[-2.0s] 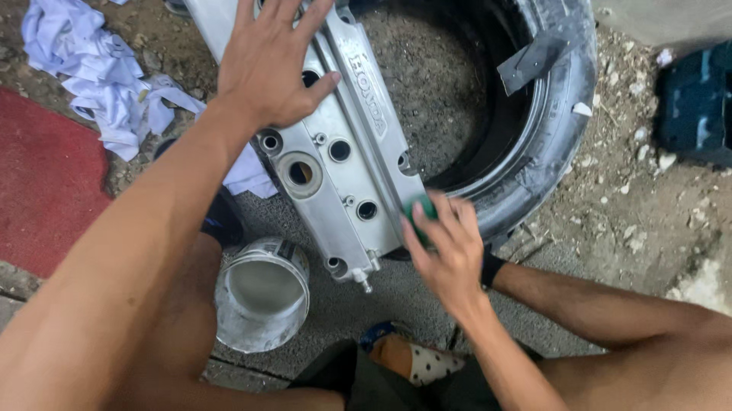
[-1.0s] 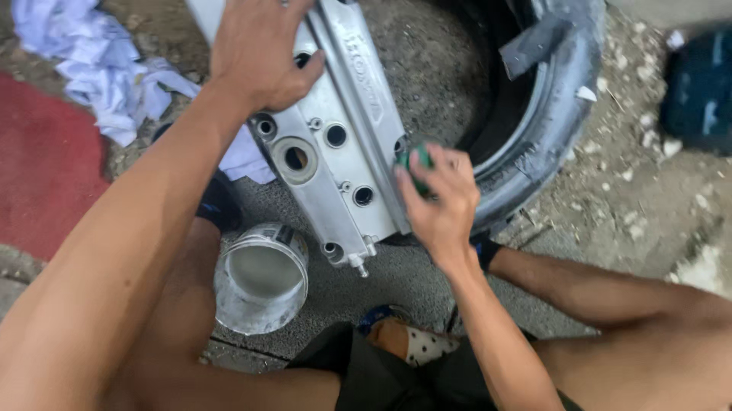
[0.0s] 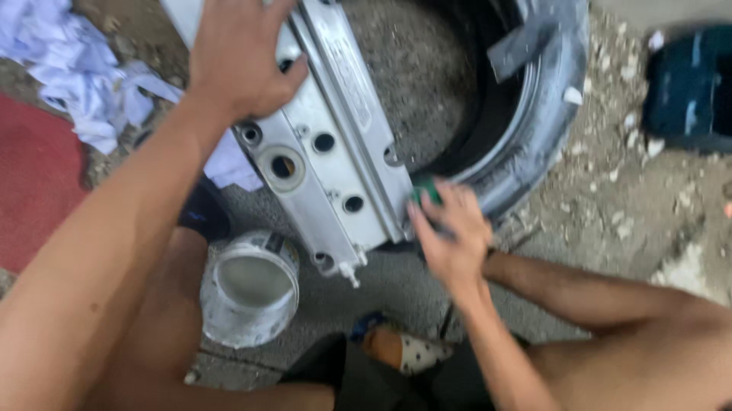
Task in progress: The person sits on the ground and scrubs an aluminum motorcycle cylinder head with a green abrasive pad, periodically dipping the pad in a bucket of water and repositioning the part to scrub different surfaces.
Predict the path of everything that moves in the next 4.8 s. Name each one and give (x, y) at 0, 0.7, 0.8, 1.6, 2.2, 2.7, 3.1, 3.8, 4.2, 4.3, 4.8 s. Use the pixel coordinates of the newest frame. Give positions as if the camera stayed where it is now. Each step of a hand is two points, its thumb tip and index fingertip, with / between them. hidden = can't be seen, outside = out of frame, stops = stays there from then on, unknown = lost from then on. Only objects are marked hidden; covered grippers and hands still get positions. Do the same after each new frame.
silver aluminum Honda cylinder head cover: (299, 91) (292, 91) (290, 87) (279, 81) (255, 64) (294, 63) (318, 49) (314, 61) (302, 72) (300, 72) (305, 66)
green abrasive pad: (426, 194) (415, 141) (487, 113) (548, 65) (552, 14) outside outside (476, 99) (482, 51) (477, 52) (452, 58)
left hand: (301, 60)/(293, 2) (296, 53)/outside (296, 56)/outside (385, 233)/(403, 187) (209, 167)/(228, 162) (281, 175)/(299, 163) (333, 164)/(305, 166) (330, 176)/(299, 168) (314, 190)/(288, 177) (312, 190)/(287, 176) (317, 186)/(294, 174)
right hand: (409, 200)/(419, 191) (406, 149)/(415, 136) (464, 122)/(474, 111) (524, 71)/(540, 46) (549, 15)/outside (516, 1)/outside (493, 3)/outside (467, 114)/(480, 86) (471, 70)/(492, 49) (464, 68)/(483, 50) (437, 80)/(455, 64)

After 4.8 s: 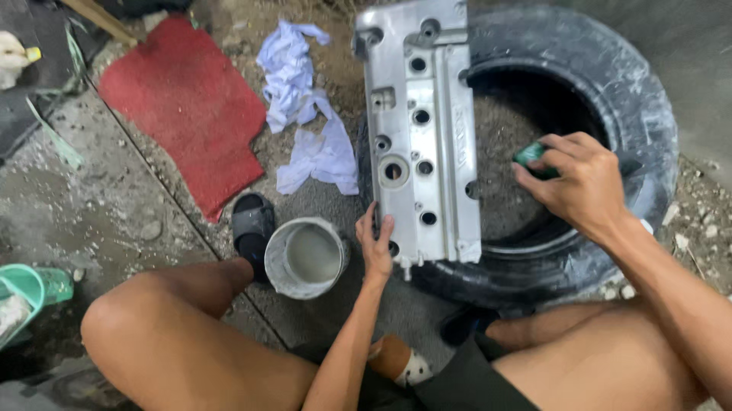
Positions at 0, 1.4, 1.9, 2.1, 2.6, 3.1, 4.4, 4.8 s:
green abrasive pad: (535, 160) (456, 236) (447, 243) (445, 243) (446, 244) (445, 238) (421, 244) (419, 241)
left hand: (388, 220)/(375, 206) (441, 252)/(438, 229) (444, 261)/(433, 232) (460, 266)/(434, 231) (451, 257)/(438, 226) (445, 251)/(438, 244) (421, 259)/(414, 254) (421, 255)/(414, 252)
right hand: (517, 172)/(536, 166) (465, 241)/(472, 217) (460, 242)/(468, 230) (457, 241)/(464, 232) (462, 245)/(470, 232) (458, 249)/(459, 232) (433, 257)/(432, 241) (433, 258)/(429, 240)

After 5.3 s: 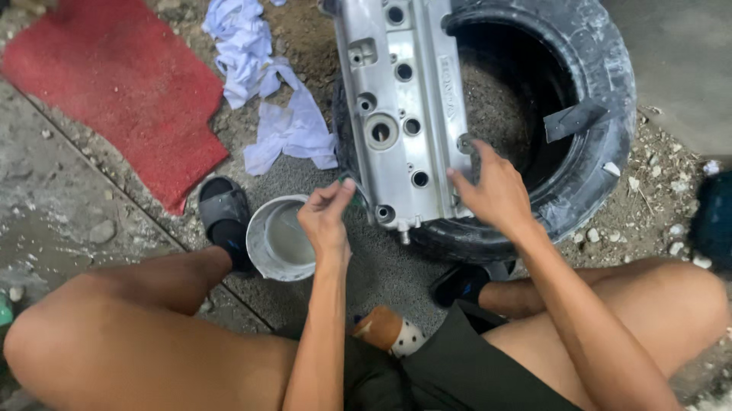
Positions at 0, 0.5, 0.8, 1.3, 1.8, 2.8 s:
silver aluminum Honda cylinder head cover: (406, 89) (415, 82) (414, 84) (411, 86) (425, 87) (418, 89)
green abrasive pad: (353, 199) (375, 193) (373, 191) (385, 196) (389, 165) (389, 187)
left hand: (350, 185)/(346, 188) (377, 187)/(371, 188) (383, 189)/(376, 194) (397, 190)/(381, 188) (401, 155)/(386, 152) (395, 170)/(383, 167)
right hand: (452, 175)/(475, 146) (461, 159)/(486, 150) (460, 161)/(486, 157) (451, 146)/(481, 105) (436, 111)/(475, 60) (427, 110)/(463, 59)

